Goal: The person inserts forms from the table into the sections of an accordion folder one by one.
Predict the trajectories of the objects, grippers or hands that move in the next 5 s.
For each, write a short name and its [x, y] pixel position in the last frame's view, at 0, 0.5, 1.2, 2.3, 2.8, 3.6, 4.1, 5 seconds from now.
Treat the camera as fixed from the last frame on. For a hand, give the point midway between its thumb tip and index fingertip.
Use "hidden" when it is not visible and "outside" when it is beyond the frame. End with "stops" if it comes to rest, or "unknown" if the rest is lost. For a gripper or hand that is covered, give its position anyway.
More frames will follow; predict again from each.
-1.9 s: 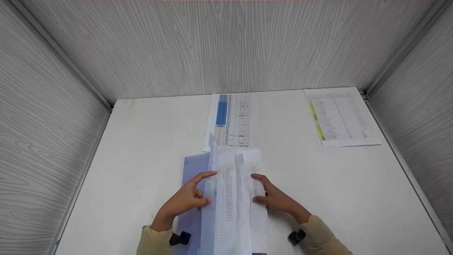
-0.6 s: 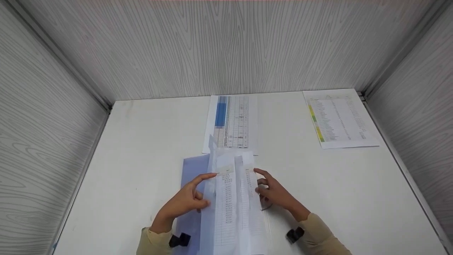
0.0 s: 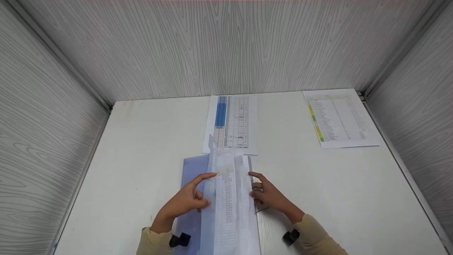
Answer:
form with yellow-green stripe: [339, 118] [339, 118] [339, 118] [339, 118] [339, 119] [323, 138] [314, 150] [312, 151]
right hand: [246, 179] [252, 177] [292, 153] [319, 151] [318, 154] [308, 179] [302, 191] [328, 155]

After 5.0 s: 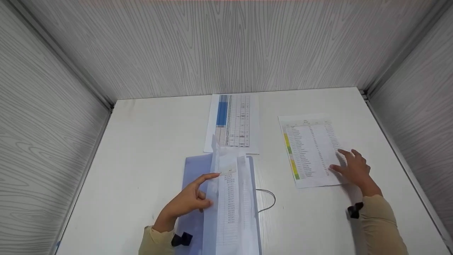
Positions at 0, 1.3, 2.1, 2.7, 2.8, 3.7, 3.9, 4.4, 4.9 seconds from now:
form with yellow-green stripe: [314, 150] [315, 155] [314, 163] [313, 165] [313, 166] [296, 160] [293, 157] [284, 155] [281, 156]
left hand: [214, 185] [213, 185] [212, 185] [211, 184] [211, 184] [208, 183] stops
right hand: [330, 154] [334, 158] [333, 162] [335, 164] [335, 164] [320, 160] [316, 158] [305, 157] [302, 157]

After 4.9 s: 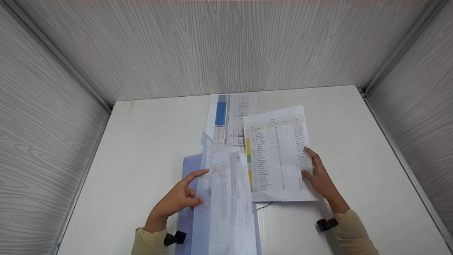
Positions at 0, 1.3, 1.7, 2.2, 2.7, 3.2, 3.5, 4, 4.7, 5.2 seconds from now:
form with yellow-green stripe: [279, 155] [274, 179] [268, 190] [267, 191] [265, 198] [264, 205] [263, 205] [261, 204] [256, 205] [255, 204]
right hand: [300, 156] [290, 178] [283, 187] [284, 173] [282, 178] [279, 186] [272, 184] [260, 185] [246, 187] [251, 185]

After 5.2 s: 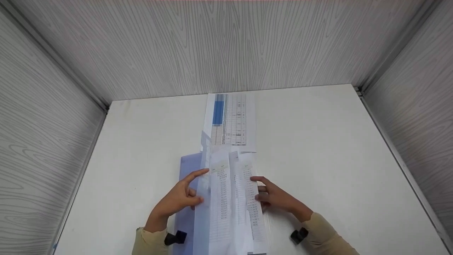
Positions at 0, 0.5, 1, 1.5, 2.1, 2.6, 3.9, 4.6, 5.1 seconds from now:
form with blue-highlighted table: [229, 121] [229, 121] [229, 121] [229, 121] [229, 121] [229, 121] [229, 121] [234, 122] [246, 125]
right hand: [249, 184] [250, 181] [244, 184] [241, 185] [239, 186] [247, 173] [251, 139] [257, 140] [269, 145]

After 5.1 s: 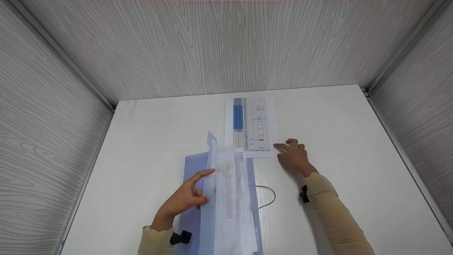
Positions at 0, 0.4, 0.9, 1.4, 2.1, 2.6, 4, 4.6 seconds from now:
translucent blue accordion folder: [219, 202] [218, 202] [218, 202] [215, 200] [215, 200] [215, 200] [212, 198] [224, 188]
form with blue-highlighted table: [251, 125] [264, 128] [272, 136] [271, 135] [272, 137] [271, 138] [276, 128] [283, 120]
left hand: [210, 182] [209, 181] [208, 181] [206, 179] [206, 179] [206, 179] [196, 177] [208, 165]
right hand: [274, 146] [287, 149] [298, 157] [287, 151] [288, 151] [291, 146] [297, 138] [297, 139]

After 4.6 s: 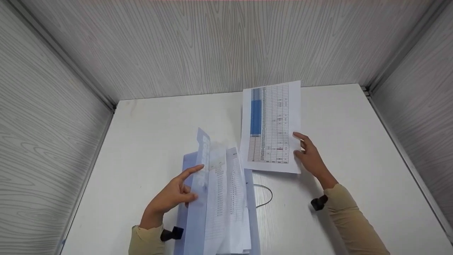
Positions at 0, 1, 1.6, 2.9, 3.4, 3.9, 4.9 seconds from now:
translucent blue accordion folder: [214, 200] [214, 200] [210, 183] stops
form with blue-highlighted table: [271, 127] [262, 151] [263, 153] [261, 177] [260, 176] [256, 179] [251, 182]
left hand: [198, 179] [200, 178] [196, 163] stops
right hand: [291, 138] [285, 158] [285, 158] [282, 167] [279, 162] [275, 165] [264, 169]

